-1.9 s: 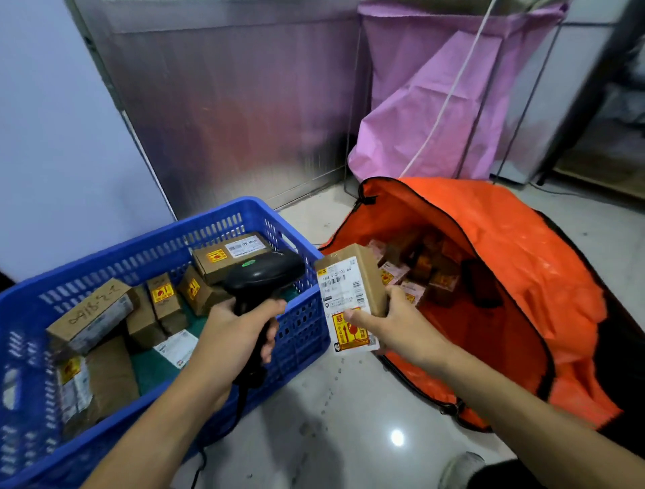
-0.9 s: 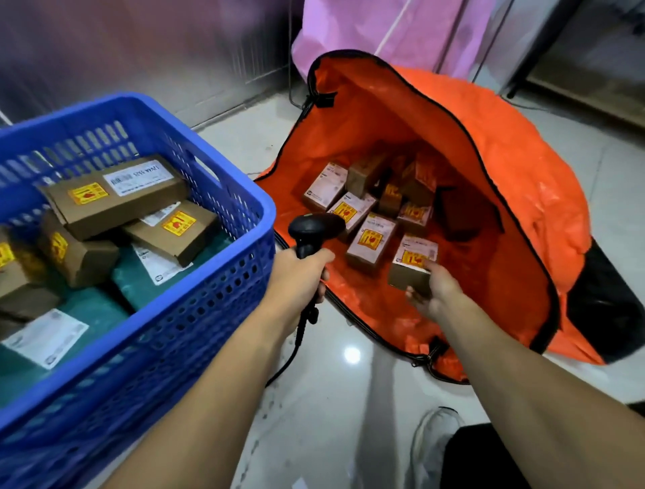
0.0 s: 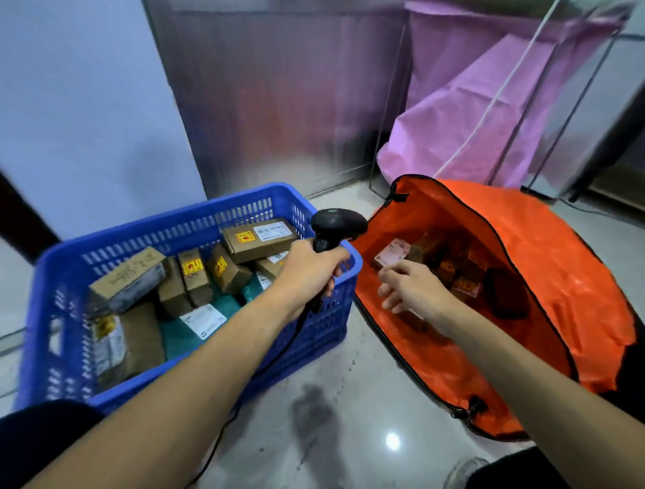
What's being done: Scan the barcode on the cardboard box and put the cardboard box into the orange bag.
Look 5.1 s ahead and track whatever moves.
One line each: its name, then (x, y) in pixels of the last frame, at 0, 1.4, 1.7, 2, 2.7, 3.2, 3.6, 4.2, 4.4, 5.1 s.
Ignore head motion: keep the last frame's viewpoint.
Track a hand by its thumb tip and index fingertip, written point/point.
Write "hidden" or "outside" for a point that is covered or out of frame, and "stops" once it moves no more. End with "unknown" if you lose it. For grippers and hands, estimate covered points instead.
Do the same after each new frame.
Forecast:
black handheld barcode scanner: (335, 231) outside outside outside (8, 199) (89, 226) (207, 240) (238, 265) (243, 280) (248, 271)
cardboard box with handwriting and white label: (128, 279) (128, 279) (135, 272) (149, 264) (136, 261) (269, 185) (339, 262) (357, 274) (354, 283) (346, 293)
left hand: (344, 256)/(339, 263) (24, 227)/(26, 235) (13, 231)/(18, 239) (16, 227)/(26, 239) (27, 214)/(39, 224) (121, 247)/(109, 265) (232, 259)/(232, 276) (271, 265)/(274, 271) (283, 276)/(279, 286) (293, 278)/(284, 282)
right hand: (382, 275)/(379, 279) (138, 318)/(163, 293) (120, 278)/(154, 286) (112, 280)/(139, 290) (109, 287)/(139, 281) (281, 249)/(307, 176) (350, 318)/(377, 236) (370, 328)/(388, 249) (366, 331)/(384, 249) (363, 335)/(367, 252)

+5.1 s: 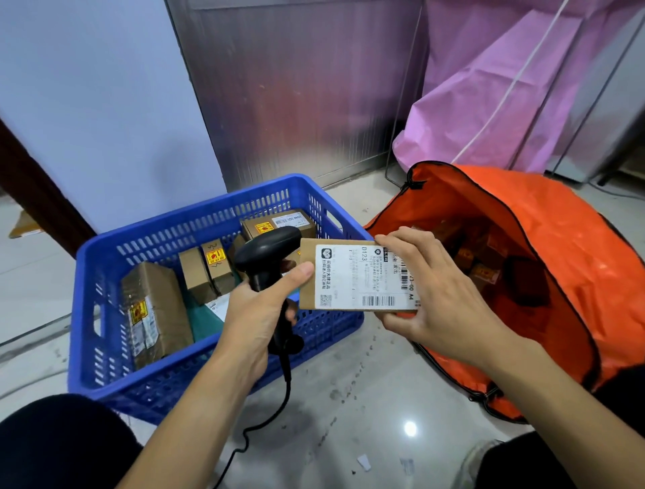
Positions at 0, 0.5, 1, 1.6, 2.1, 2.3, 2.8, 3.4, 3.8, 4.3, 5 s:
black handheld barcode scanner: (266, 256) (279, 279) (307, 274) (316, 274) (317, 274) (317, 273) (312, 269) (318, 267) (338, 268) (341, 261) (339, 260)
cardboard box with handwriting and white label: (360, 275) (385, 264) (450, 220) (430, 257) (425, 260) (423, 260) (405, 270) (384, 302) (394, 292) (463, 281) (440, 270)
left hand: (309, 261)/(300, 267) (328, 279)/(328, 298) (338, 283)/(344, 297) (351, 296)/(343, 309) (345, 299)/(334, 322) (348, 300)/(335, 320) (340, 291)/(335, 309) (344, 276)/(339, 279) (362, 280)/(368, 290) (365, 278)/(360, 282) (365, 276)/(358, 281)
right hand: (378, 315)/(380, 235) (406, 256)/(389, 256) (435, 218)/(444, 209) (408, 259)/(424, 239) (406, 260)/(426, 242) (404, 260)/(423, 241) (399, 257)/(395, 247) (364, 323)/(374, 291) (376, 316)/(381, 293) (458, 279)/(461, 291) (441, 276)/(441, 288)

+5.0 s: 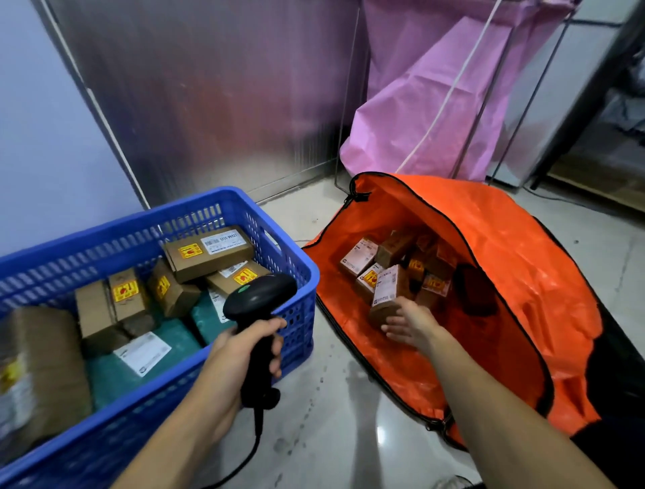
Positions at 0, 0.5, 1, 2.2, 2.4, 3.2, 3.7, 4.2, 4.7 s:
black handheld barcode scanner: (259, 303) (143, 255) outside outside outside outside outside outside (54, 289)
cardboard box with handwriting and white label: (389, 293) (379, 313) stops
long taped cardboard box: (42, 375) (42, 375) (42, 375) (42, 375) (42, 375) (30, 385) (23, 340) (93, 230) (290, 246)
left hand: (290, 325)/(287, 327) (171, 278)/(170, 294) (5, 287)/(14, 297) outside outside outside outside outside (98, 310)/(110, 319)
right hand: (391, 300)/(391, 312) (298, 272)/(293, 282) (134, 310)/(130, 327) (25, 406)/(66, 369) (15, 430)/(95, 392) outside/(53, 406) outside/(29, 377) (41, 266)/(72, 269) (291, 281)/(270, 273)

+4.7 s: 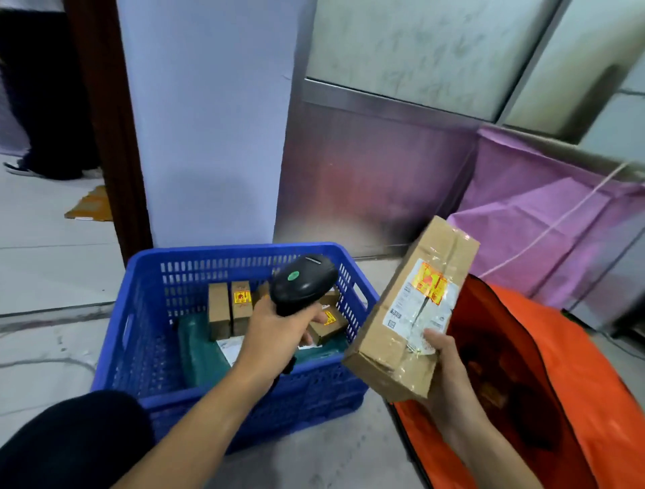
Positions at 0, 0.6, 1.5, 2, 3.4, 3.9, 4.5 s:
black handheld barcode scanner: (301, 285) (331, 326) (291, 287) (308, 300) (356, 334) (353, 333) (334, 318)
long taped cardboard box: (414, 308) (475, 339) (421, 345) (438, 370) (467, 340) (465, 342) (425, 331)
left hand: (317, 305)/(321, 313) (376, 348)/(354, 342) (332, 312)/(313, 302) (348, 330)/(328, 310) (384, 368)/(358, 389) (378, 364)/(360, 383) (352, 346)/(351, 358)
right hand: (423, 331)/(404, 321) (417, 378)/(409, 352) (518, 360)/(488, 348) (537, 352)/(511, 365) (561, 340)/(529, 334) (557, 348)/(525, 336) (527, 332)/(488, 340)

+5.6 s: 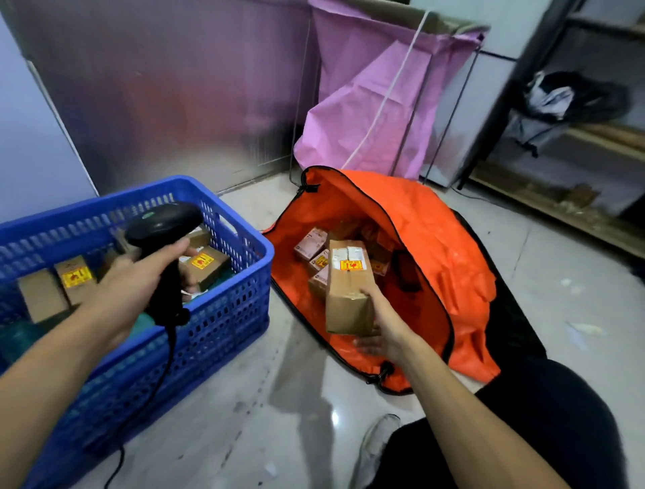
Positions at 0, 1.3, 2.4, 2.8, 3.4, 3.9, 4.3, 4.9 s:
black handheld barcode scanner: (163, 232) (230, 258) outside outside outside outside outside outside
long taped cardboard box: (349, 285) (361, 240) stops
flat cardboard box with white label: (42, 296) (42, 296) (42, 296) (42, 296) (39, 298) (77, 280) (64, 282) (195, 207)
left hand: (188, 240)/(197, 256) (242, 269)/(241, 282) outside outside outside outside outside (36, 217)/(31, 225)
right hand: (361, 285)/(354, 311) (352, 250)/(370, 262) (159, 257)/(162, 269) (77, 268)/(83, 280) (23, 315)/(39, 297) (31, 314)/(74, 311) (57, 278)/(74, 289) (220, 244)/(210, 192)

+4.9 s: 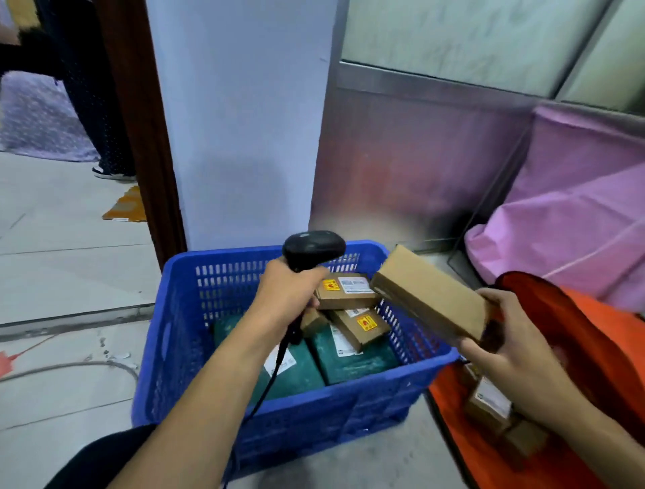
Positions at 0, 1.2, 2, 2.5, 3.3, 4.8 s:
black handheld barcode scanner: (311, 251) (397, 320) (380, 310) (394, 305) (392, 302) (444, 354)
flat cardboard box with white label: (431, 296) (462, 360) (445, 348) (420, 384) (495, 346) (502, 356)
left hand: (327, 273)/(320, 277) (432, 332)/(426, 340) (422, 331)/(398, 327) (421, 344)/(411, 318) (430, 304)/(410, 307) (483, 397)/(455, 396)
right hand: (457, 346)/(470, 296) (522, 379)/(532, 330) (520, 368)/(529, 328) (477, 382)/(484, 335) (512, 364)/(485, 343) (498, 363)/(516, 338)

